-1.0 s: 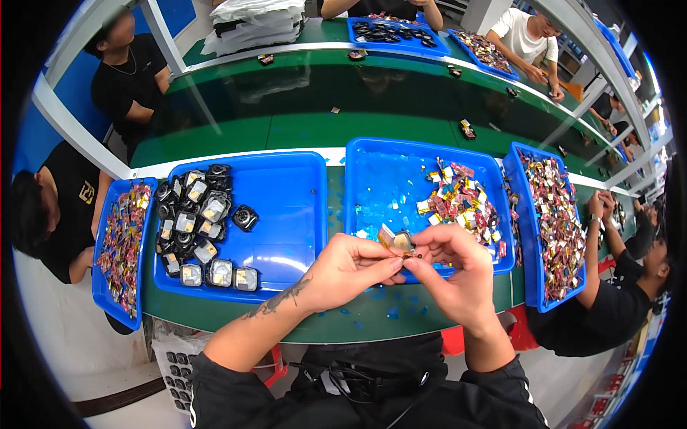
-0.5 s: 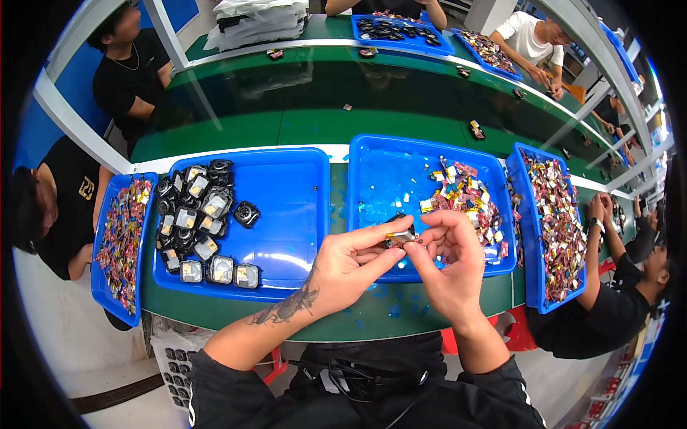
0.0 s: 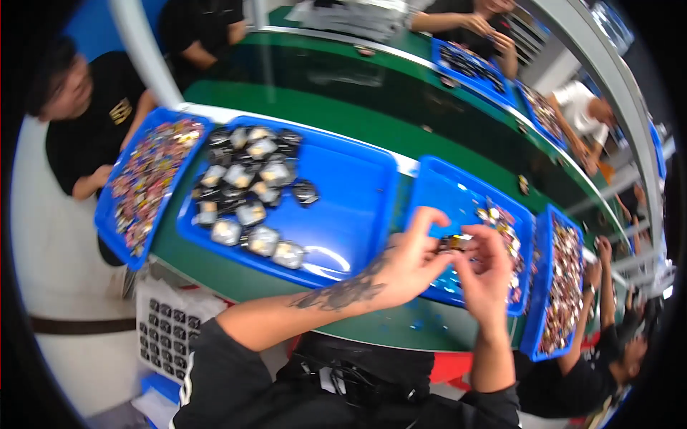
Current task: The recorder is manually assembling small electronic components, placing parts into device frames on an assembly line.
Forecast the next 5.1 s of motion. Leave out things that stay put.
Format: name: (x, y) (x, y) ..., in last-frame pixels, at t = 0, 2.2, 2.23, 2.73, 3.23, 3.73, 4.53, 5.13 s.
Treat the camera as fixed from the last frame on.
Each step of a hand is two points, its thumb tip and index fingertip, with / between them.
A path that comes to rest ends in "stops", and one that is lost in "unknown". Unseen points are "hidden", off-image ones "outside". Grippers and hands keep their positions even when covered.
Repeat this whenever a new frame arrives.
black smartwatch case: (453, 245) (524, 178) stops
black smartwatch case: (305, 193) (419, 244) (420, 246) (421, 269) (420, 244) (422, 248) (432, 249) (422, 235)
small red circuit board with battery: hidden (427, 265) (427, 266) (426, 275) (437, 260) (438, 267) (428, 271) (446, 264)
left hand: (443, 258)/(440, 226) (422, 265)/(428, 258) (422, 264)/(428, 258) (427, 269)/(431, 276) (428, 262)/(429, 256) (431, 274)/(431, 266) (430, 269)/(432, 265) (417, 238)/(422, 214)
right hand: (448, 254)/(462, 226) (442, 261)/(442, 260) (442, 262)/(441, 262) (442, 256)/(437, 265) (447, 263)/(440, 254) (452, 266)/(445, 262) (452, 260)/(456, 255) (452, 264)/(450, 250)

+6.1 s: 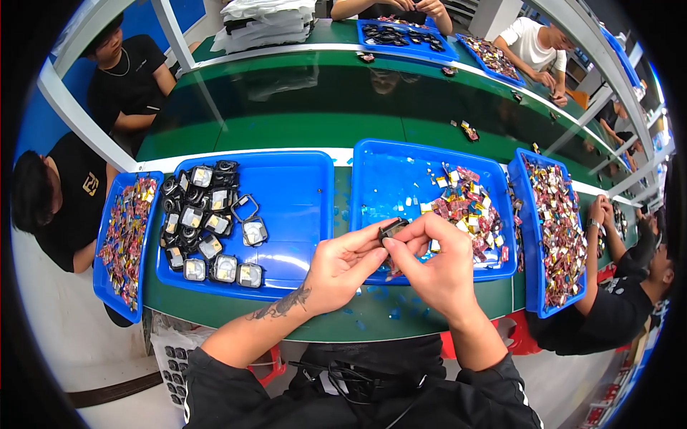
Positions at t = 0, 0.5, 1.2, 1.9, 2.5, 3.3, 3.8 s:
black smartwatch case: (393, 230) (387, 219) (394, 240) (384, 241) (385, 127) (409, 136) (409, 136)
small red circuit board with battery: (392, 257) (398, 251) (405, 258) (392, 260) (383, 125) (413, 136) (413, 136)
black smartwatch case: (254, 232) (254, 232) (254, 232) (254, 232) hidden hidden (304, 244)
black watch bezel frame: hidden hidden hidden hidden hidden (259, 231) (245, 222)
left hand: (382, 253)/(392, 219) (376, 246)/(384, 214) (392, 258)/(402, 251) (386, 252)/(387, 217) (264, 248)/(260, 224) (268, 242)/(270, 220) (227, 210)/(252, 197)
right hand: (391, 240)/(402, 242) (404, 253)/(407, 243) (416, 258)/(417, 246) (396, 255)/(409, 224) (385, 133)/(392, 122) (319, 262)/(315, 246) (310, 251)/(305, 234)

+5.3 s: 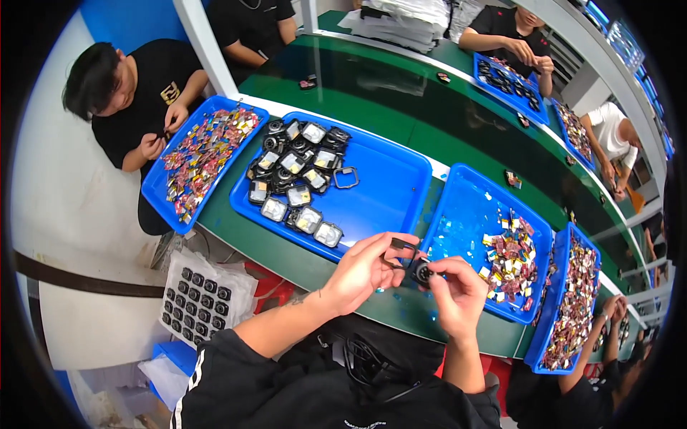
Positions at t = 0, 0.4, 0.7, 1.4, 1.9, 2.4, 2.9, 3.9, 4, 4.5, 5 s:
black smartwatch case: (423, 271) (410, 265) (411, 269) (417, 277) (439, 279) (435, 303) (439, 295) (456, 220) (453, 218) (446, 238) (442, 212)
black watch bezel frame: (403, 247) (412, 257) (414, 260) (419, 275) (440, 277) (435, 303) (441, 293) (458, 220) (455, 218) (448, 238) (444, 212)
small red circuit board with battery: hidden hidden hidden hidden hidden hidden hidden (525, 253) (525, 244) (453, 256) (462, 253)
left hand: (386, 235)/(412, 243) (395, 250)/(423, 251) (399, 256)/(425, 253) (408, 274)/(425, 263) (430, 256)/(441, 274) (446, 279)/(435, 307) (440, 289)/(441, 304) (464, 226)/(467, 219) (459, 225)/(462, 214) (451, 240)/(455, 225) (447, 205)/(452, 193)
right hand: (432, 280)/(432, 264) (418, 273)/(423, 261) (417, 276)/(425, 264) (420, 282)/(438, 260) (450, 290)/(451, 274) (434, 320)/(447, 309) (437, 317)/(448, 306) (529, 256)/(533, 251) (527, 252)/(531, 247) (454, 260)/(455, 254) (465, 252)/(466, 243)

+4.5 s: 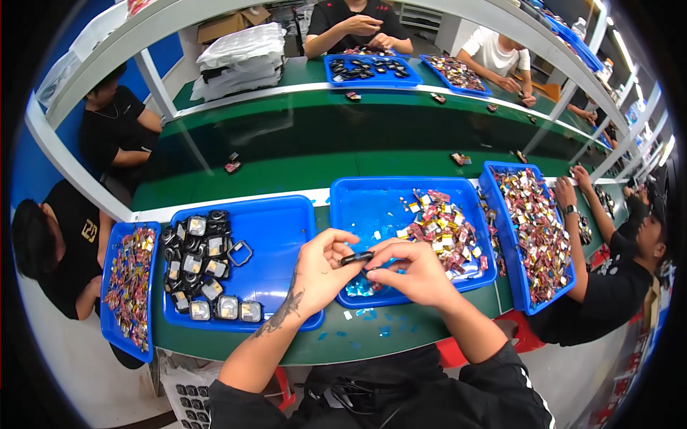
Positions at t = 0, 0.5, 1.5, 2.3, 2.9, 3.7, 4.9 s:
black smartwatch case: (356, 258) (330, 243) (341, 260) (324, 255) (324, 255) (349, 246) (364, 246)
black watch bezel frame: (356, 258) (337, 239) (355, 254) (348, 249) (358, 246) (367, 242) (375, 246)
small red circuit board with battery: (368, 273) (372, 268) (362, 273) (347, 269) (344, 272) (351, 265) (363, 266)
left hand: (361, 259)/(357, 242) (334, 233)/(337, 216) (378, 271)/(375, 264) (372, 262)/(368, 257) (355, 247)/(355, 228) (361, 256)/(362, 236) (366, 261)/(371, 243)
right hand: (371, 277)/(371, 271) (377, 264)/(374, 255) (382, 264)/(386, 258) (398, 254)/(392, 242) (375, 265)/(375, 257) (375, 255)/(378, 248) (376, 257)/(379, 255)

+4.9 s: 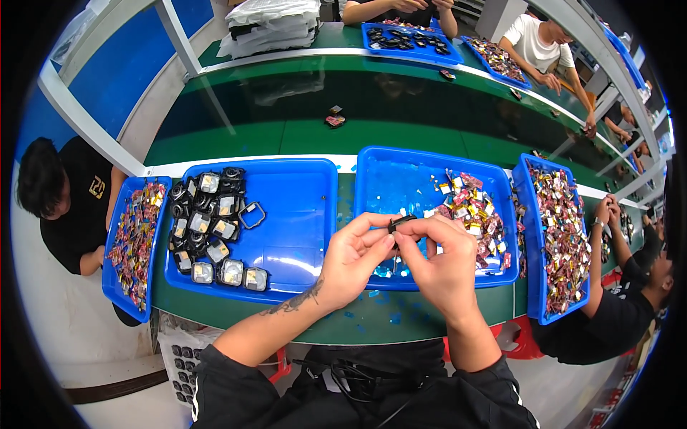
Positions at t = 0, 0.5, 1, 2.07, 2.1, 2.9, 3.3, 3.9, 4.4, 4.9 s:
black smartwatch case: (403, 224) (400, 222) (394, 221) (396, 223) (399, 220) (396, 225) (435, 122) (469, 129) stops
black watch bezel frame: (403, 224) (400, 222) (394, 221) (397, 223) (400, 220) (394, 225) (434, 122) hidden hidden hidden
small red circuit board with battery: (397, 249) (400, 250) (407, 246) (391, 247) (396, 247) (401, 244) (433, 120) (470, 128) stops
black watch bezel frame: (252, 216) (252, 216) (252, 216) (252, 216) (252, 216) (252, 216) (252, 216) (265, 211) (265, 309) (239, 328)
left hand: (391, 239)/(398, 220) (384, 230)/(393, 210) (388, 246)/(404, 229) (381, 253)/(394, 226) (384, 253)/(400, 223) (391, 243)/(379, 206) unknown
right hand: (403, 237)/(406, 235) (400, 230)/(425, 220) (417, 247)/(416, 235) (403, 244)/(416, 228) (409, 241)/(425, 225) (402, 237)/(412, 203) (431, 130)/(444, 116) (281, 221)/(270, 204) (263, 317)/(260, 307) (225, 275)/(214, 255)

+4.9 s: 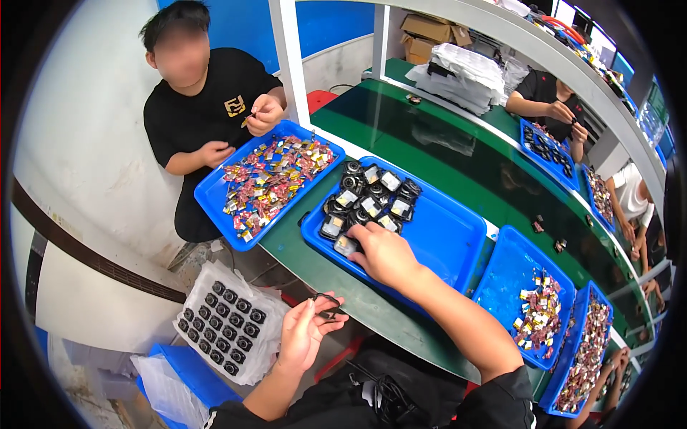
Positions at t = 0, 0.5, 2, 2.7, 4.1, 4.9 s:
black watch bezel frame: (327, 307) (336, 307) (476, 339) (486, 284) (466, 288) (481, 296)
black smartwatch case: (346, 246) (382, 265) (496, 344) (496, 283) (482, 289) (491, 295)
small red circuit board with battery: hidden hidden hidden (539, 295) (494, 305) (502, 317)
left hand: (312, 301)/(330, 293) (320, 303)/(334, 291) (494, 347)/(506, 333) (496, 277)/(501, 273) (485, 313)/(489, 306) (495, 321)/(498, 314)
right hand: (353, 257)/(353, 236) (389, 265)/(392, 255) (497, 352)/(503, 345) (538, 298)/(540, 295) (500, 308)/(502, 298) (512, 314)/(509, 316)

